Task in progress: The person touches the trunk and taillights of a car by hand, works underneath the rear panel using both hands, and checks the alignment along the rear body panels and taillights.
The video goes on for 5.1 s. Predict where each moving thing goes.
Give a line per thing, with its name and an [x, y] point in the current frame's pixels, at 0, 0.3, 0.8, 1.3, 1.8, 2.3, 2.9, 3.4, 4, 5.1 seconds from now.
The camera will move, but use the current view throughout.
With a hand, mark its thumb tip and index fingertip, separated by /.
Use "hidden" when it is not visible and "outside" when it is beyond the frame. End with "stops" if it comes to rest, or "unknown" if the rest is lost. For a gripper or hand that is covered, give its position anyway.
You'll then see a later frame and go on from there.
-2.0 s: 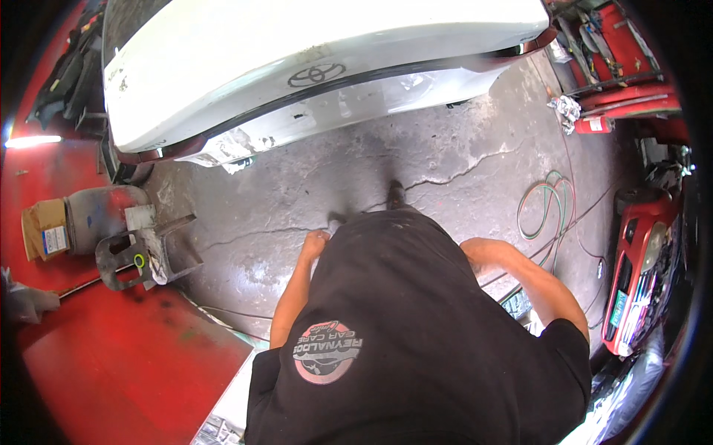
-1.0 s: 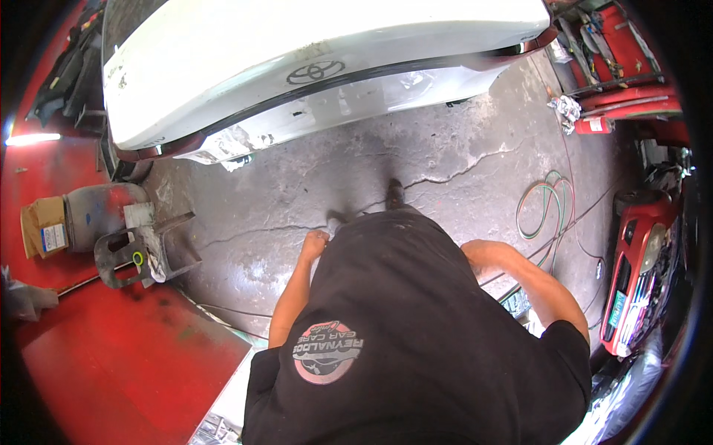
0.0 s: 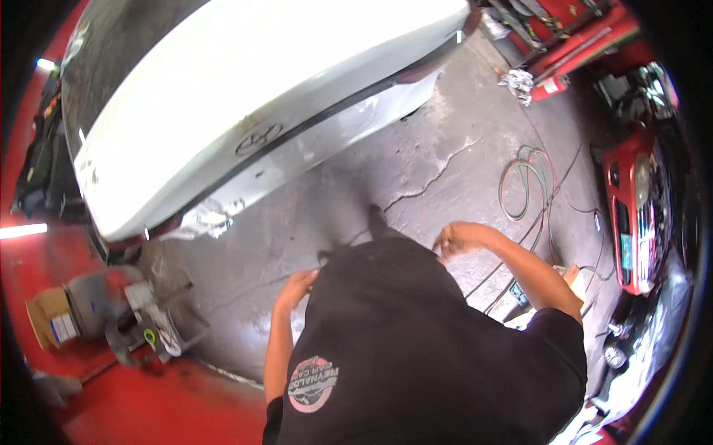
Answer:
left hand: [317, 273]/[320, 278] [288, 258]/[290, 258] [240, 343]/[253, 312] [312, 326]/[332, 260] outside/[553, 427] outside/[548, 389] outside [282, 437]/[289, 427] [290, 350]/[295, 346] [276, 352]/[284, 352]
right hand: [441, 256]/[437, 250] [401, 246]/[400, 240] [470, 271]/[448, 260] [376, 195]/[375, 195] [426, 222]/[428, 225] [413, 206]/[413, 207] [387, 216]/[390, 215] [336, 252]/[343, 247] [283, 285]/[292, 281] [282, 241]/[297, 234]

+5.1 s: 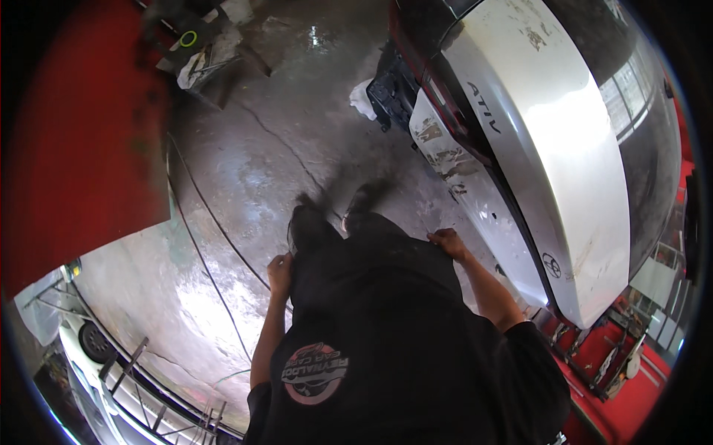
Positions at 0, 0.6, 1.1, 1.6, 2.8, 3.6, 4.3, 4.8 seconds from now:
left hand: [290, 254]/[290, 260] [240, 194]/[240, 199] [241, 145]/[242, 149] [237, 171]/[237, 174] [242, 78]/[242, 81] [251, 82]/[248, 87] [258, 76]/[255, 80] [246, 85]/[245, 89]
right hand: [426, 234]/[431, 242] [374, 213]/[386, 199] [404, 81]/[440, 60] [412, 89]/[449, 76] [413, 102]/[456, 92] [412, 101]/[455, 90] [402, 86]/[444, 73] [337, 110]/[367, 92]

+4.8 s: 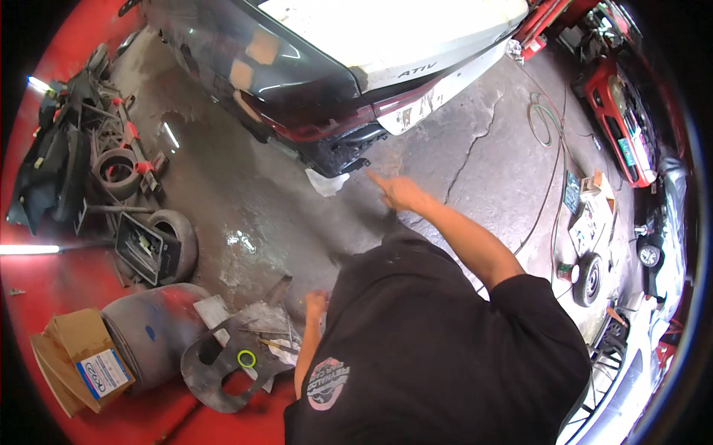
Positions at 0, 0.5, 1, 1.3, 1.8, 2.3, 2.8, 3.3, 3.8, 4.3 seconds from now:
left hand: [326, 290]/[328, 292] [319, 255]/[320, 258] [347, 281]/[341, 280] [357, 281]/[351, 280] [364, 280]/[356, 279] [384, 200]/[380, 192] [373, 49]/[379, 37] [362, 42]/[367, 29] [371, 36]/[361, 20] [377, 38]/[369, 21]
right hand: [382, 196]/[369, 168] [444, 260]/[443, 254] [431, 261]/[427, 259] [456, 270]/[453, 269] [438, 279]/[436, 275] [443, 285]/[438, 284] [400, 306]/[399, 305] [354, 307]/[368, 305] [353, 301]/[366, 300] [352, 296]/[361, 299]

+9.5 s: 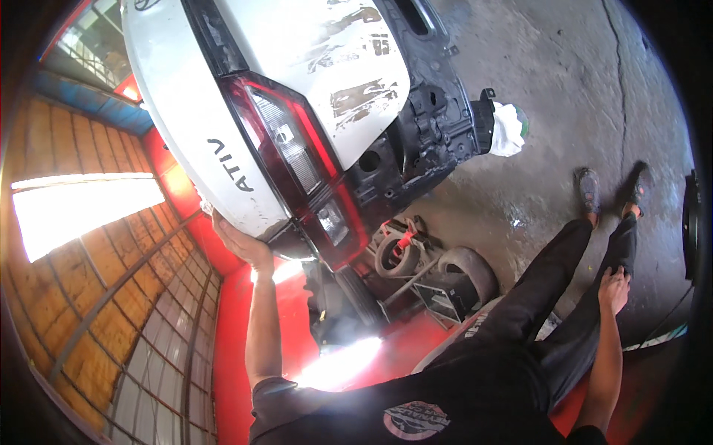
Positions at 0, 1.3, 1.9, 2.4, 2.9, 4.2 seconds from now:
left hand: [221, 223]/[218, 205] [227, 224]/[225, 207] [229, 221]/[226, 204] [238, 216]/[232, 201] [245, 212]/[236, 199] [310, 236]/[273, 233]
right hand: [612, 270]/[623, 267] [613, 270]/[623, 267] [617, 263]/[626, 262] [603, 277]/[620, 264] [595, 306]/[608, 287] [664, 293]/[672, 273]

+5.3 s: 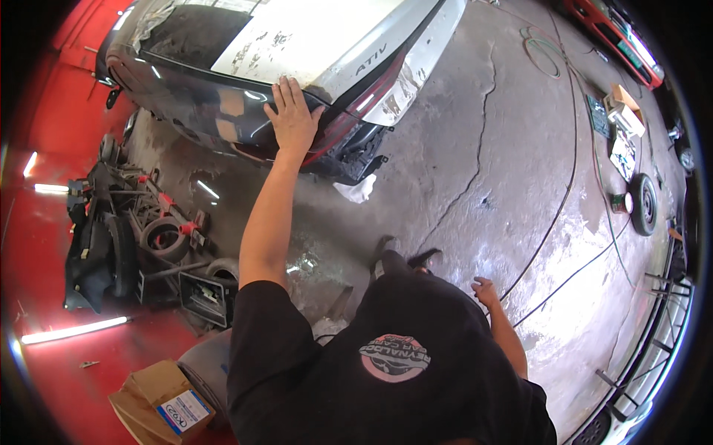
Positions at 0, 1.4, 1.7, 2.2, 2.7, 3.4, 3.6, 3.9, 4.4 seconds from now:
left hand: [323, 108]/[292, 80] [331, 142]/[347, 124] [343, 136]/[356, 119] [355, 122]/[369, 106] [342, 228]/[343, 218] [323, 201]/[327, 212] [302, 166]/[315, 176] [296, 157]/[310, 165] [299, 155]/[311, 161]
right hand: [472, 285]/[473, 280] [451, 301]/[455, 295] [433, 304]/[437, 300] [430, 302]/[435, 298] [433, 301]/[437, 298] [440, 274]/[445, 267] [440, 279]/[446, 272] [443, 274]/[449, 267] [443, 258]/[447, 250]

